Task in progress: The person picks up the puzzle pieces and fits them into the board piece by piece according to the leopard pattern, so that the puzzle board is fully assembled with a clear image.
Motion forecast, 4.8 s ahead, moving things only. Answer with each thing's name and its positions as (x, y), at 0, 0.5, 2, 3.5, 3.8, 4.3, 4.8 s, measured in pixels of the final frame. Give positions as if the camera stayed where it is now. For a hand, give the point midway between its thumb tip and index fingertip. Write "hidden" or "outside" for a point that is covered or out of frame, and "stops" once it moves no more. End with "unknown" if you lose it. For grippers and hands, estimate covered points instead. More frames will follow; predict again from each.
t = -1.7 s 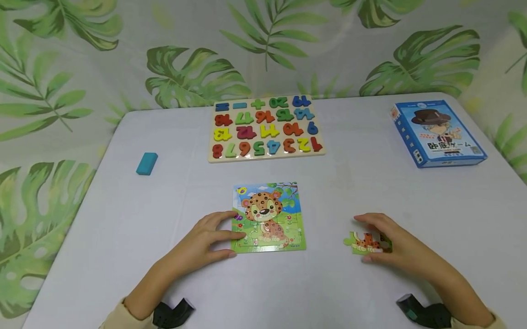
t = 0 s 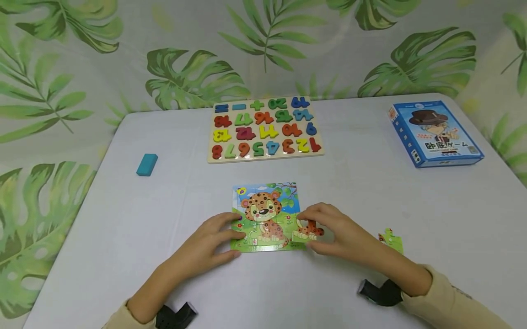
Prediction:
jigsaw piece with leopard body and paws: (308, 232) (272, 234) stops
green jigsaw piece with orange spots: (392, 242) (392, 242) hidden (389, 243) (361, 229) (301, 230) (290, 232)
right hand: (306, 231) (272, 234) (330, 225) (389, 241) (363, 228) (305, 230) (290, 229)

